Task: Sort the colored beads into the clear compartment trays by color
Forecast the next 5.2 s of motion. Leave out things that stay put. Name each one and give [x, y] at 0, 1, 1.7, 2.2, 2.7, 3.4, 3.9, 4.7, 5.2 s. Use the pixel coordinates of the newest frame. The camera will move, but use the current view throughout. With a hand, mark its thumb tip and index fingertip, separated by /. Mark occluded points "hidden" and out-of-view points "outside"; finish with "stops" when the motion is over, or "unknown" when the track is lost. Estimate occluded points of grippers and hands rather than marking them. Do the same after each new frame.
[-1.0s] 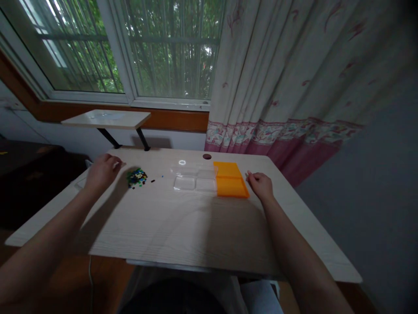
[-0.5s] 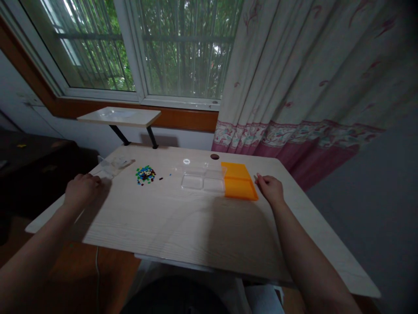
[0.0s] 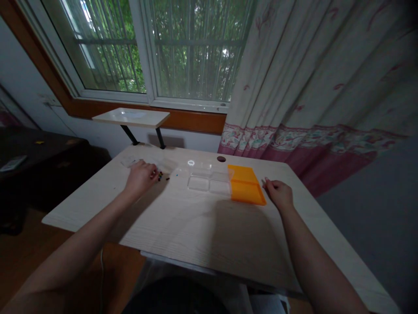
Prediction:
orange hinged plastic box: [246, 185] [246, 185] [251, 185] [253, 181] stops
glossy clear hinged box: [163, 167] [181, 172] [187, 173] [192, 172] stops
clear hinged plastic box: [199, 179] [199, 179] [205, 178] [212, 175] stops
clear hinged plastic box: [220, 181] [220, 181] [220, 181] [232, 178] stops
left hand: [157, 173]/[155, 175] [190, 183]/[186, 187] [198, 189]/[193, 184] [205, 185]/[201, 182] [198, 186]/[199, 175] [183, 183]/[184, 176] [179, 172]/[181, 169] [153, 160]/[150, 160] [134, 164]/[130, 166]
right hand: [265, 180]/[264, 187] [266, 179]/[264, 187] [261, 187]/[261, 180] [269, 182]/[268, 179] stops

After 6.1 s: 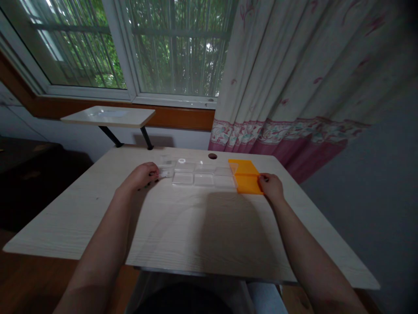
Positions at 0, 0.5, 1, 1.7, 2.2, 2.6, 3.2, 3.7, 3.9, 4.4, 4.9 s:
pile of colored beads: [141, 178] [141, 178] [141, 178] [141, 178] [141, 178] [141, 178] [141, 178] [141, 178] [142, 179] [151, 183] [155, 191]
left hand: [159, 176]/[158, 177] [155, 177]/[155, 177] [154, 179]/[157, 178] [171, 185]/[175, 175] [170, 182]/[175, 181] [170, 180]/[174, 182] [172, 180]/[176, 179] [141, 161]/[144, 160] [144, 167]/[148, 166] [151, 182]/[157, 176] [154, 194]/[160, 185]
right hand: [260, 177]/[260, 175] [260, 177]/[260, 175] [260, 177]/[260, 175] [244, 187]/[240, 175] [239, 189]/[233, 186] [238, 186]/[233, 183] [239, 185]/[232, 180] [237, 187]/[232, 179] stops

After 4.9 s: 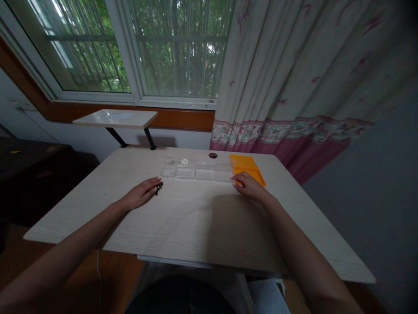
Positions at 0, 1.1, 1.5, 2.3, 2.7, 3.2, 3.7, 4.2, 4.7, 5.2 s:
pile of colored beads: [157, 188] [204, 201] [200, 198] [193, 201] [198, 199] stops
left hand: [156, 190]/[162, 183] [208, 204]/[215, 197] [201, 190]/[208, 187] [193, 184]/[199, 182] [192, 184]/[191, 172] [191, 187]/[190, 179] [189, 188]/[189, 178] [189, 188]/[186, 180] [189, 188]/[188, 177] [189, 188]/[190, 178]
right hand: [235, 184]/[231, 179] [235, 185]/[231, 179] [231, 181]/[227, 177] [198, 216]/[191, 202] [212, 190]/[212, 177] [212, 190]/[212, 180] [219, 184]/[222, 172] [220, 183]/[224, 177] [218, 188]/[221, 181] [218, 190]/[221, 183]

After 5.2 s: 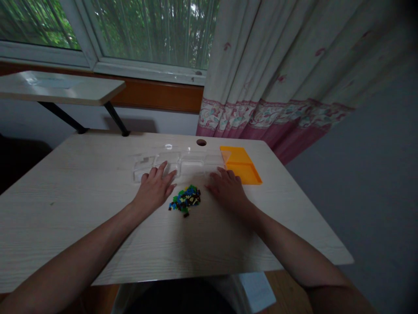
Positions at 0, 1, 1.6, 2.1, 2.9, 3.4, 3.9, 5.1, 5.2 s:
left hand: [174, 185]/[175, 171] [178, 184]/[183, 170] [179, 183]/[186, 176] [175, 178]/[184, 170] [178, 200]/[183, 196] [180, 203]/[184, 199] [178, 198]/[184, 193] [180, 205]/[184, 194] [179, 204]/[184, 194]
right hand: [209, 185]/[212, 175] [210, 186]/[213, 175] [215, 184]/[214, 176] [217, 182]/[212, 173] [202, 190]/[195, 187] [202, 190]/[197, 188] [199, 192]/[195, 187] [188, 205]/[187, 200] [189, 203]/[187, 200]

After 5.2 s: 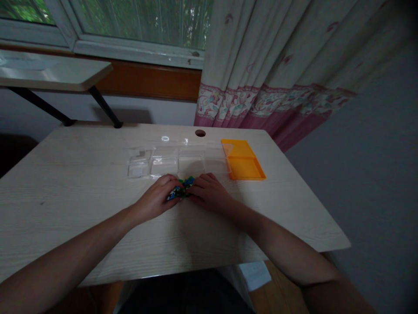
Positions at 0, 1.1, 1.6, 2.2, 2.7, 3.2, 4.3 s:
left hand: [180, 198]/[184, 188] [176, 202]/[182, 184] [169, 205]/[167, 195] [174, 201]/[171, 196] [175, 201]/[171, 197] [176, 204]/[175, 197] [176, 200]/[175, 199]

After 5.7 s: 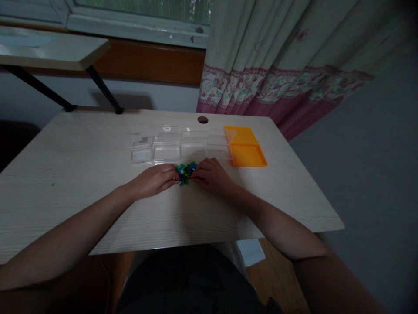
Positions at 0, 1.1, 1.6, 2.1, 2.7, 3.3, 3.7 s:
small dark bead: hidden [209, 150] [212, 150] [211, 151] [203, 148] [200, 153] [200, 153]
left hand: [178, 183]/[177, 182] [179, 178]/[182, 174] [177, 174]/[175, 179] [175, 172]/[170, 183] [178, 172]/[176, 178] [179, 175]/[180, 174] [180, 181]/[179, 180]
right hand: [193, 179]/[192, 178] [213, 151]/[213, 151] [215, 151]/[215, 151] [215, 152]/[214, 152] [206, 149]/[205, 149] [192, 173]/[187, 170] [187, 181]/[183, 176]

